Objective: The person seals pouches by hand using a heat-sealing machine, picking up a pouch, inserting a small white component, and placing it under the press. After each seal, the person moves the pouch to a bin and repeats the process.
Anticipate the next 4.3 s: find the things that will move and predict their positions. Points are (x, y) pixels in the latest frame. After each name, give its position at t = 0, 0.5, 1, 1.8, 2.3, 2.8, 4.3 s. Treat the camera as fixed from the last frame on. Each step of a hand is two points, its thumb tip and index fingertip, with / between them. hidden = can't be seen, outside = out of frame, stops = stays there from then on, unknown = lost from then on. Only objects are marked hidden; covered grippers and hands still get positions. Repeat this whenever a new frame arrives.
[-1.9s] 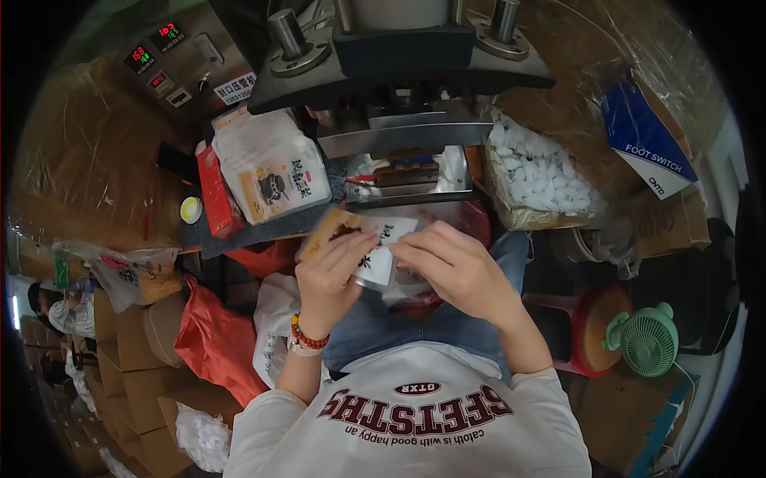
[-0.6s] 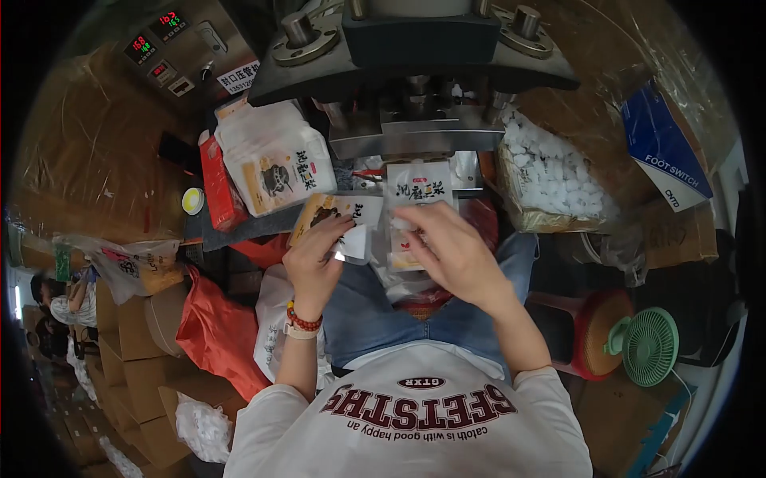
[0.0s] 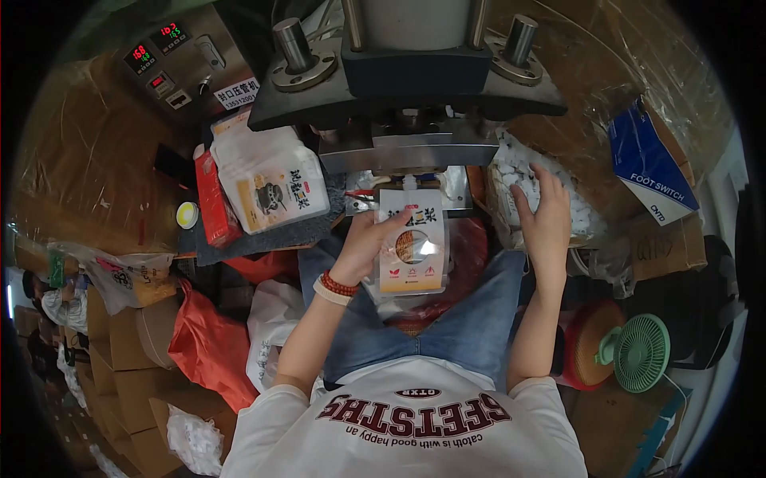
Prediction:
printed plastic pouch: (281, 194) (286, 204) (355, 268) (412, 229) (412, 229) hidden hidden
printed plastic pouch: hidden hidden (281, 192) (281, 192) (329, 242) (409, 254) hidden
printed plastic pouch: hidden hidden hidden hidden (279, 192) (279, 192) (375, 267)
white plastic spout: hidden (511, 185) (390, 264) hidden hidden hidden hidden
white plastic spout: hidden hidden hidden hidden (391, 246) (414, 191) hidden
left hand: (406, 215)/(412, 215) (308, 227)/(297, 203) (347, 281)/(370, 258) (353, 202)/(324, 175) (330, 270)/(347, 245) (404, 227)/(411, 233) (378, 273)/(393, 254)
right hand: (524, 186)/(534, 170) (509, 194)/(513, 183) (402, 294)/(391, 268) (511, 204)/(510, 188) (404, 257)/(397, 237) (489, 199)/(498, 175) (425, 276)/(418, 252)

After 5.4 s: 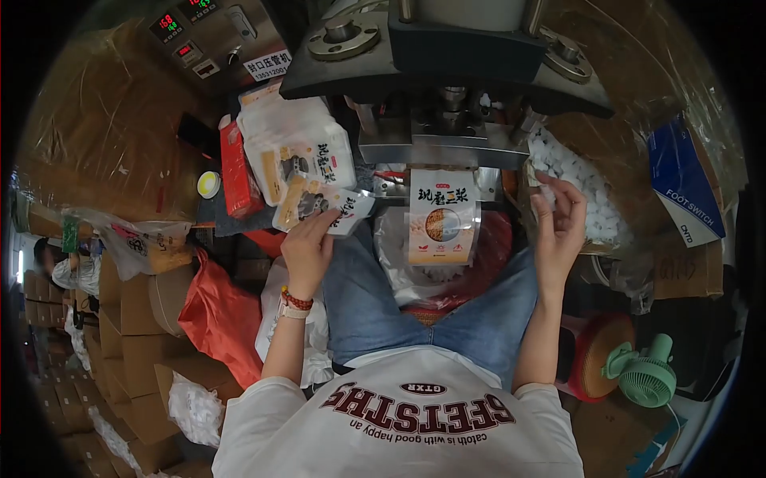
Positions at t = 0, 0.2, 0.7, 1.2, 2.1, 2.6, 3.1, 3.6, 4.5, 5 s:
printed plastic pouch: (323, 208) (345, 220) (436, 249) (441, 239) (441, 239) (441, 239) (441, 239) (441, 239) hidden hidden
printed plastic pouch: (306, 164) (306, 164) (306, 164) (306, 164) (306, 164) (306, 164) (306, 164) (319, 214) (363, 241) (429, 270)
white plastic spout: (535, 180) (437, 228) (451, 189) hidden hidden hidden hidden hidden hidden hidden
white plastic spout: hidden hidden hidden hidden outside outside (273, 447) (344, 366) (419, 249) (453, 257)
left hand: (329, 236)/(334, 207) (343, 245)/(354, 222) (438, 237)/(440, 236) (399, 179)/(387, 170) (372, 215)/(342, 168) (370, 210)/(346, 166) (370, 217)/(344, 170) (334, 237)/(342, 209) (360, 264)/(382, 239) (417, 285)/(429, 270)
right hand: (547, 197)/(551, 182) (449, 248)/(445, 226) (488, 228)/(502, 192) (538, 191)/(540, 179) outside outside outside (361, 369)/(342, 352) (437, 263)/(433, 240) (449, 268)/(444, 239)

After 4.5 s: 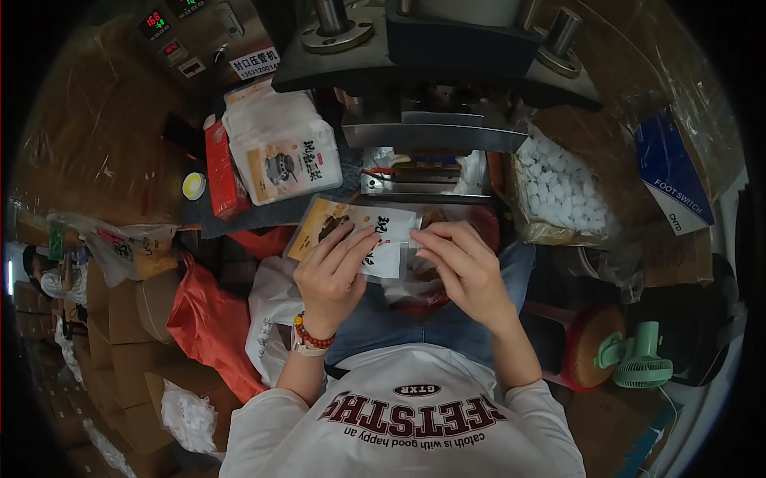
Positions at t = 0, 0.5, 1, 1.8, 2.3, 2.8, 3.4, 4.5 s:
printed plastic pouch: (353, 238) (419, 265) (428, 282) (428, 215) (428, 215) hidden hidden hidden
printed plastic pouch: (292, 165) (292, 165) (292, 165) (293, 170) (346, 229) (383, 244) (419, 261) (437, 220)
white plastic spout: (413, 243) (445, 251) (445, 234) (437, 201) (430, 176) hidden hidden hidden
white plastic spout: hidden hidden hidden (535, 177) (414, 243) (448, 255) (447, 208) hidden
left hand: (351, 261)/(373, 235) (408, 281)/(420, 266) (429, 269)/(431, 273) (325, 187)/(300, 160) (344, 257)/(361, 231) (378, 263)/(403, 241) (418, 245)/(421, 237) (327, 145)/(291, 116)
right hand: (430, 257)/(425, 234) (441, 262)/(434, 233) (445, 254)/(452, 223) (532, 182)/(536, 171) (438, 261)/(420, 234) (458, 262)/(450, 240) (464, 239)/(477, 196) (542, 180)/(545, 173)

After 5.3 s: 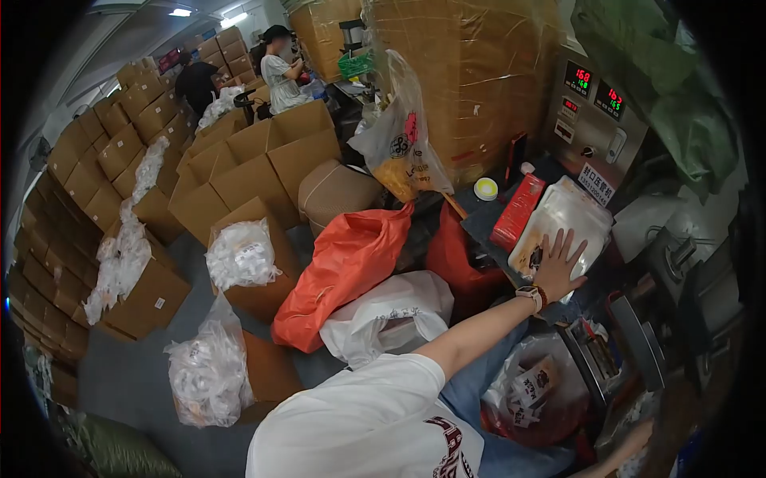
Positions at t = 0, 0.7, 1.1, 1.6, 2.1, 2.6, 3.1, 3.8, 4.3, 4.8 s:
printed plastic pouch: (548, 263) (548, 263) (548, 263) (548, 263) (545, 275) (535, 296) (544, 354) (551, 391) (516, 412) (524, 405)
white plastic spout: hidden hidden hidden hidden hidden (488, 405) (582, 436) (572, 423) (559, 395) (570, 375)
right hand: (644, 411)/(649, 407) (633, 411)/(638, 402) (624, 410)/(629, 404) (616, 390)/(621, 393) (586, 433)/(599, 425) (481, 406)/(486, 399) (571, 422)/(584, 416) (565, 426)/(578, 420) (577, 440)/(593, 432) (566, 441)/(576, 434)

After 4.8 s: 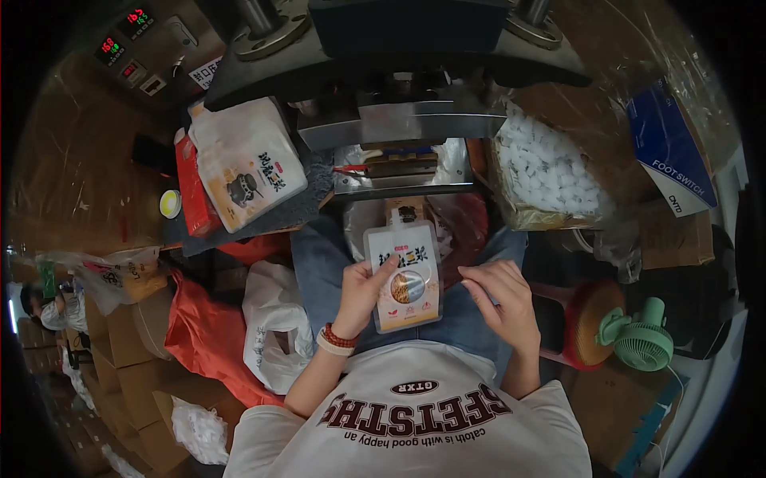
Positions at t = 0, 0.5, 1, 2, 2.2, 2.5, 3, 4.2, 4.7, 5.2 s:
printed plastic pouch: (405, 277) (410, 218) (409, 210) hidden hidden hidden hidden hidden hidden hidden
printed plastic pouch: (254, 185) (254, 185) (284, 229) (407, 218) (406, 215) (405, 213) (405, 213) hidden hidden hidden
printed plastic pouch: hidden hidden (254, 184) (254, 184) (254, 184) (278, 215) (347, 274) (398, 219) hidden hidden
printed plastic pouch: hidden hidden hidden hidden hidden (253, 182) (253, 182) (303, 233) (400, 244) (409, 208)
white plastic spout: hidden hidden hidden (400, 155) (400, 164) (399, 178) (396, 213) hidden hidden hidden
white plastic spout: hidden hidden hidden hidden hidden (503, 164) (388, 271) hidden hidden hidden
white plastic spout: hidden hidden hidden hidden hidden hidden hidden (398, 228) (398, 173) hidden
left hand: (393, 260)/(399, 271) (396, 181)/(405, 187) (289, 253)/(297, 219) (398, 183)/(406, 188) (389, 183)/(396, 187) (303, 240)/(297, 208) (352, 281)/(366, 260) (307, 254)/(319, 227) (396, 214)/(404, 212) (353, 173)/(343, 166)
right hand: (467, 285)/(467, 271) (527, 180)/(528, 165) (510, 161)/(513, 150) (514, 155)/(520, 135) (503, 169)/(502, 150) (503, 180)/(508, 159) (410, 286)/(387, 264) (413, 239)/(409, 218) (476, 196)/(483, 162) (517, 160)/(520, 139)

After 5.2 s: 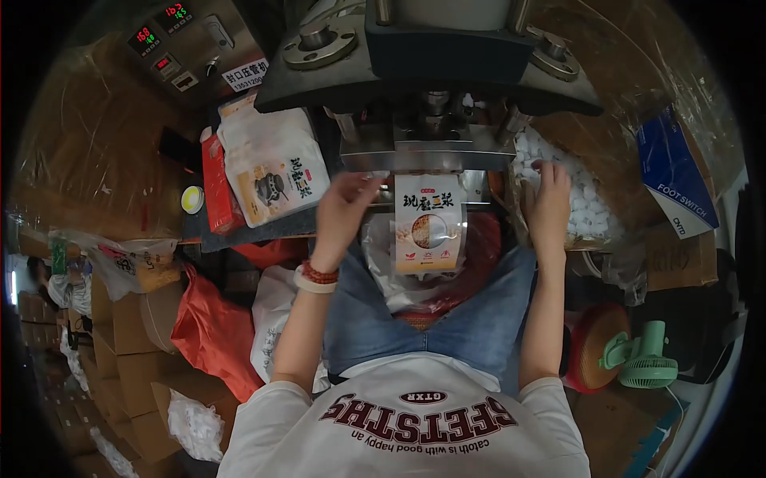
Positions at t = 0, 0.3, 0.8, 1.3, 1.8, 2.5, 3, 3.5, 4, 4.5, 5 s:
printed plastic pouch: (281, 184) (304, 226) (314, 222) (353, 240) (426, 233) (427, 222) hidden hidden hidden hidden hidden
printed plastic pouch: hidden (280, 185) (280, 185) (280, 185) (280, 185) (301, 228) (377, 257) (422, 226) (427, 220) hidden hidden
printed plastic pouch: hidden hidden hidden hidden hidden (282, 185) (282, 185) (282, 185) (300, 225) (343, 242) (369, 262)
white plastic spout: hidden hidden (464, 255) (410, 254) (423, 172) hidden hidden hidden hidden hidden hidden
white plastic spout: hidden hidden hidden hidden hidden (533, 175) (420, 273) hidden hidden hidden hidden
white plastic spout: hidden hidden hidden hidden hidden hidden hidden hidden (538, 175) (390, 328) (407, 244)
left hand: (378, 185)/(369, 178) (315, 250)/(318, 218) (328, 244)/(338, 218) (348, 264)/(369, 237) (418, 206)/(423, 211) (318, 250)/(320, 224) (382, 280)/(400, 262) (415, 189)/(421, 195) (323, 249)/(319, 221) (348, 274)/(372, 246) (378, 271)/(400, 247)
right hand: (533, 182)/(537, 163) (540, 187)/(543, 168) (475, 275)/(479, 258) (434, 273)/(424, 248) (535, 187)/(541, 166) (532, 182)/(537, 164) (448, 290)/(426, 259) (526, 178)/(531, 162) (532, 175)/(537, 164) (388, 331)/(388, 310) (434, 267)/(411, 240)

